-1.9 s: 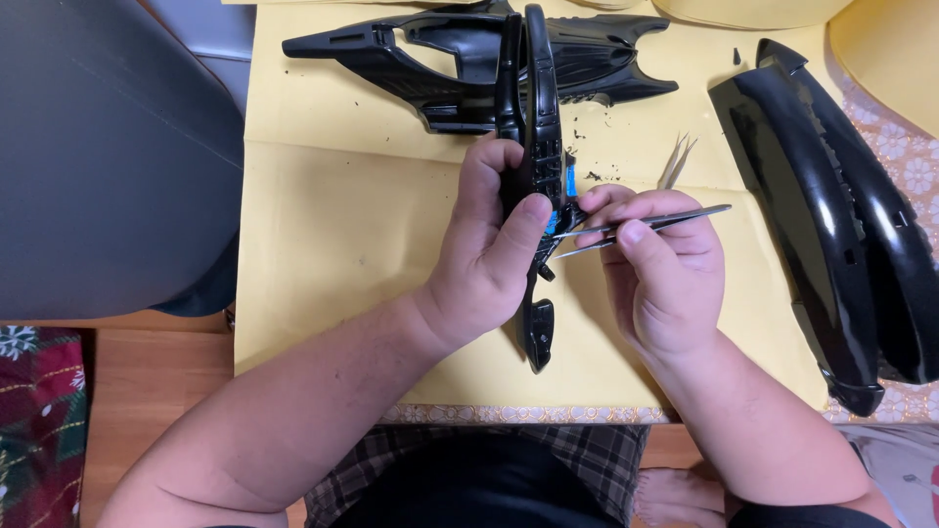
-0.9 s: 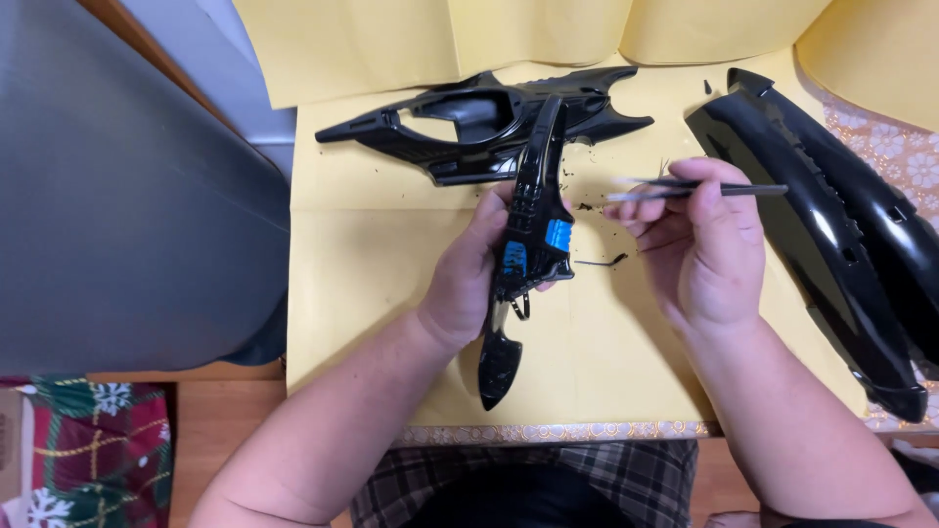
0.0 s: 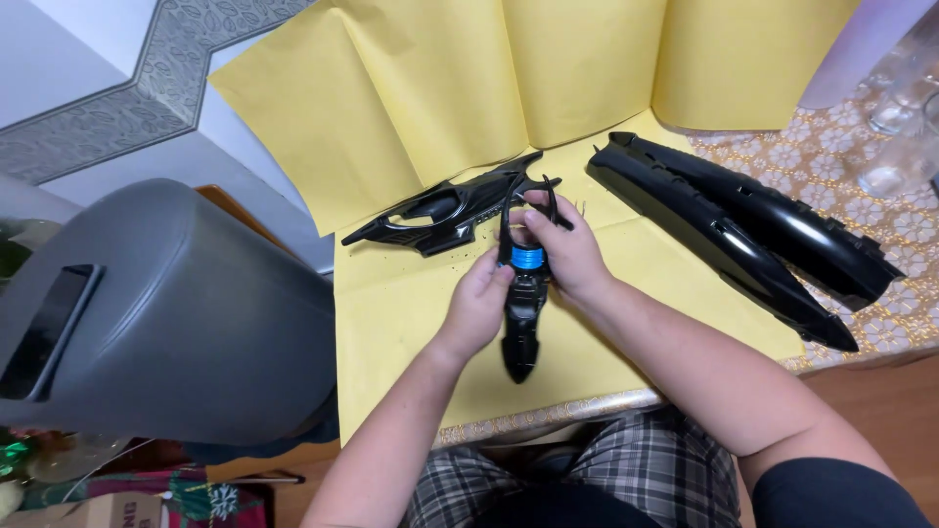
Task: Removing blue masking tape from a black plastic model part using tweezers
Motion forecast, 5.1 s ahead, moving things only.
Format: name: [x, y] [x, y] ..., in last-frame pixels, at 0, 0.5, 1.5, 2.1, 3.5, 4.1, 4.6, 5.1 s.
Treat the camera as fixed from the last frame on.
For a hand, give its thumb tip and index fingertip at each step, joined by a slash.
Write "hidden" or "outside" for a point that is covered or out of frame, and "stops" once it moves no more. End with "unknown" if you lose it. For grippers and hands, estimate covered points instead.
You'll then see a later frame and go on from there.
black model part with blue masking tape: [525, 282] [545, 275] [546, 277] [545, 277] [531, 279] [466, 237] [482, 243] [500, 253]
black straight tweezers: [549, 214] [592, 197] [584, 202] [583, 202] [592, 187] [537, 228] [572, 212] [569, 184]
left hand: [501, 265]/[506, 238] [540, 280]/[528, 265] [522, 265]/[530, 275] [531, 264]/[531, 254] [522, 246]/[546, 259] [447, 243]/[445, 203] [330, 256]/[390, 199] [456, 305]/[465, 244]
right hand: [527, 214]/[527, 194] [568, 188]/[566, 179] [564, 196]/[561, 187] [567, 196]/[566, 189] [572, 181]/[575, 168] [509, 280]/[516, 213] [544, 258]/[537, 202] [553, 222]/[535, 199]

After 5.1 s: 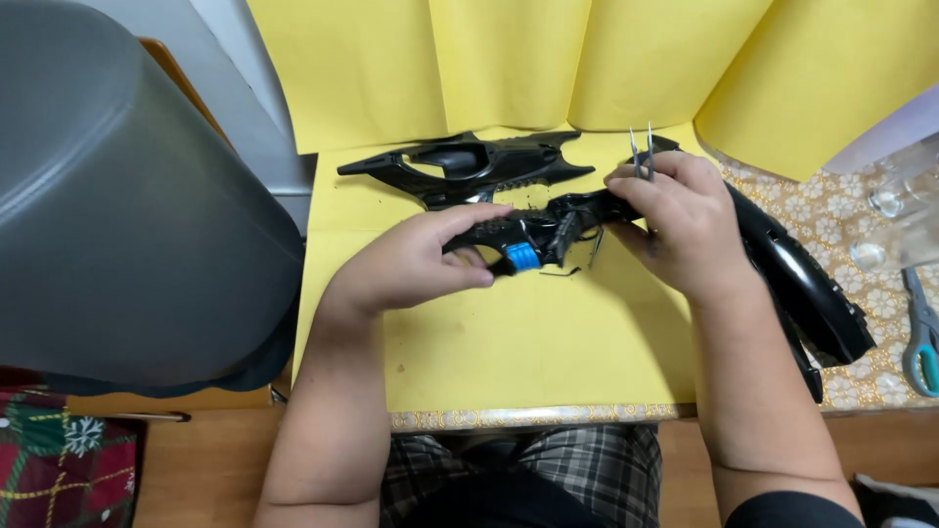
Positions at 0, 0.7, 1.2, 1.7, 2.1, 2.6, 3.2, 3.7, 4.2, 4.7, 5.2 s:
black model part with blue masking tape: [546, 232] [588, 231] [546, 185] [538, 193] [538, 195] [553, 205] [552, 209] [552, 208] [552, 209] [560, 212] [533, 203]
black straight tweezers: [646, 176] [789, 201] [753, 165] [641, 205] [643, 212] [634, 222] [619, 225] [615, 223] [613, 226] [617, 224] [644, 211]
left hand: [487, 281]/[506, 210] [517, 296]/[542, 235] [511, 242]/[529, 206] [525, 246]/[529, 211] [520, 244]/[531, 210] [531, 260]/[541, 225] [534, 261]/[538, 224] [532, 261]/[538, 225] [533, 261]/[537, 225] [536, 267]/[542, 223] [491, 261]/[495, 202]
right hand: [605, 211]/[606, 182] [777, 182]/[794, 162] [773, 187]/[756, 148] [637, 209]/[624, 200] [639, 215]/[629, 207] [630, 224]/[616, 217] [605, 227]/[597, 219] [606, 222]/[595, 221] [601, 223]/[593, 222] [605, 220]/[597, 223] [643, 200]/[627, 212]

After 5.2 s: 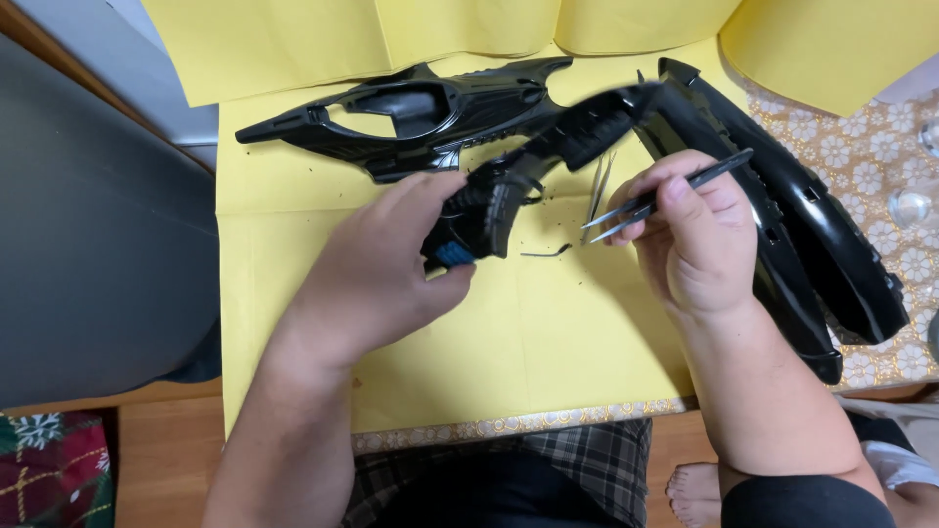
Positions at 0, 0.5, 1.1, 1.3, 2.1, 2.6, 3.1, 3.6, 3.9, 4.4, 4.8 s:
black model part with blue masking tape: [514, 183] [546, 207] [539, 171] [536, 167] [524, 173] [534, 179] [544, 190] [549, 195] [549, 196] [552, 193] [698, 322]
black straight tweezers: [668, 194] [714, 177] [711, 211] [665, 229] [620, 251] [636, 274] [633, 285] [635, 280] [632, 281] [683, 283] [793, 175]
left hand: [459, 268]/[462, 181] [480, 313]/[484, 200] [501, 248]/[509, 180] [512, 255]/[520, 184] [522, 256]/[517, 191] [529, 267]/[530, 196] [523, 277]/[532, 196] [529, 282]/[538, 205] [528, 283]/[535, 200] [525, 282]/[540, 203] [519, 410]/[598, 361]
right hand: [668, 181]/[642, 191] [740, 146]/[691, 175] [704, 227]/[691, 199] [648, 245]/[642, 214] [587, 259]/[597, 229] [599, 281]/[611, 246] [589, 284]/[601, 264] [592, 278]/[600, 265] [589, 281]/[599, 265] [648, 293]/[645, 261] [818, 199]/[811, 159]

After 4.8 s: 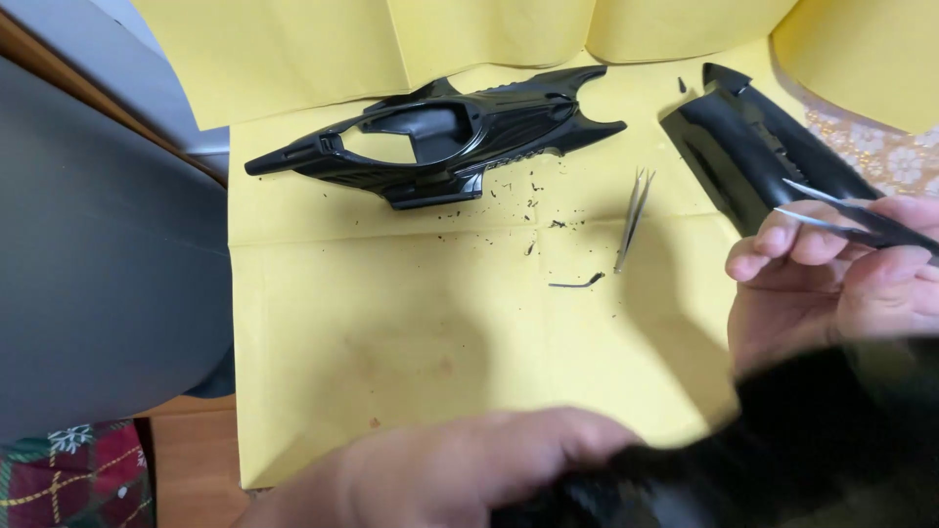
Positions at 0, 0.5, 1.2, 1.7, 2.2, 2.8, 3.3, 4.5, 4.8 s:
black model part with blue masking tape: [778, 447] [565, 227] [538, 221] stops
black straight tweezers: [877, 227] [793, 278] [690, 294] [687, 287] [687, 290] [681, 283] stops
left hand: outside/[643, 462] [551, 322]/[547, 229] [560, 307]/[540, 242] stops
right hand: [915, 264]/[900, 205] [785, 289]/[766, 250] [678, 294]/[657, 269] [679, 288]/[664, 261] [676, 293]/[660, 268] [679, 286]/[659, 266] stops

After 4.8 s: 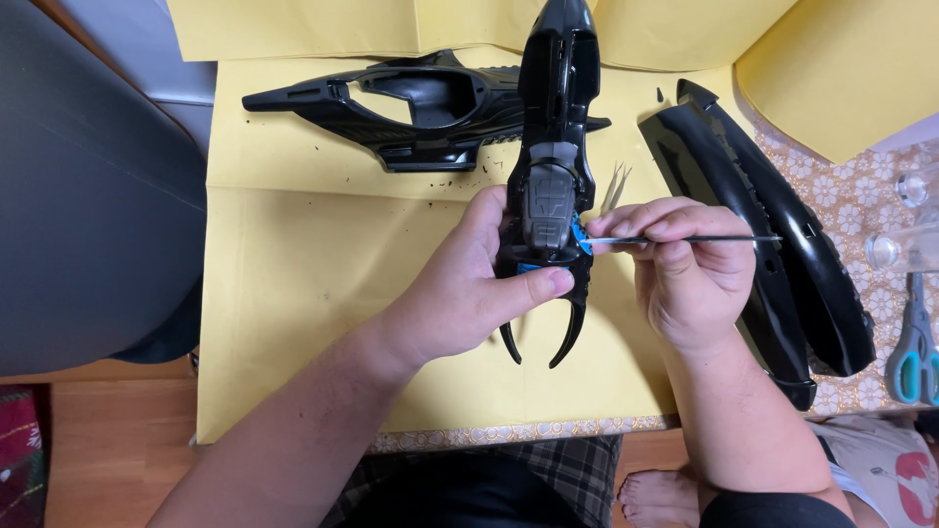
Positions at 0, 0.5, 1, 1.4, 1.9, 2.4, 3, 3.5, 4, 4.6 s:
black model part with blue masking tape: [550, 192] [551, 191] [552, 192] [554, 196] [534, 182] [491, 156] [506, 170] [544, 208] [550, 210] [551, 210]
black straight tweezers: [679, 239] [685, 235] [689, 237] [689, 234] [743, 225] [634, 274] [594, 280] stops
silver curved tweezers: [613, 191] [613, 191] [613, 191] [613, 191] [613, 191] [613, 191] [639, 211] [715, 266] [669, 303] [666, 299]
left hand: [564, 275]/[542, 215] [562, 276]/[545, 213] [562, 276]/[546, 215] [563, 280]/[551, 217] [545, 260]/[525, 182] [508, 227]/[487, 138] [522, 239]/[493, 167] [570, 291]/[538, 199] [575, 308]/[536, 202] [577, 306]/[536, 200]
right hand: [671, 251]/[653, 236] [671, 248]/[658, 233] [672, 249]/[658, 234] [676, 247]/[658, 224] [661, 238]/[665, 217] [595, 274]/[591, 267] [648, 198]/[627, 191] [691, 257]/[672, 230] [618, 290]/[618, 279] [613, 286]/[612, 281]

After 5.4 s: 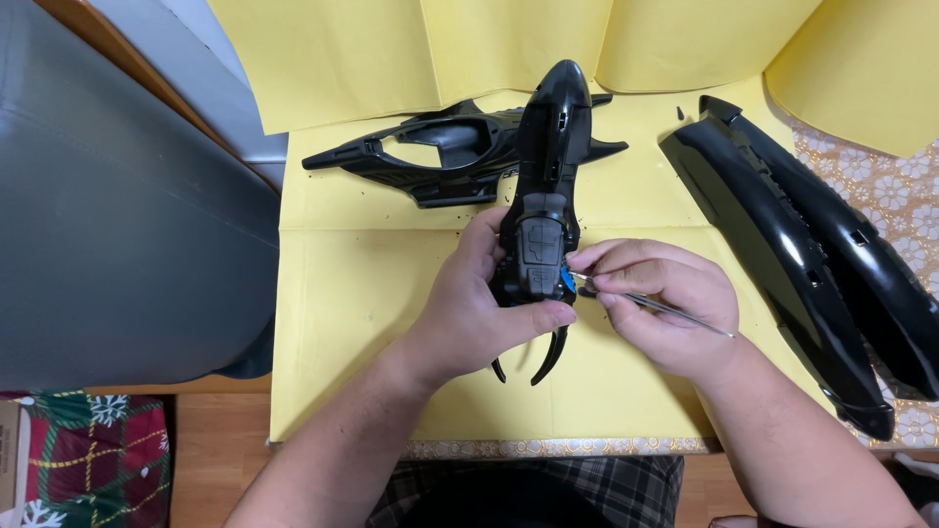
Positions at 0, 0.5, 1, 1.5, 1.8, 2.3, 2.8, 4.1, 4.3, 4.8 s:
silver curved tweezers: [654, 305] [649, 302] [649, 301] [650, 298] [649, 294] [649, 296] [650, 297] [651, 293] stops

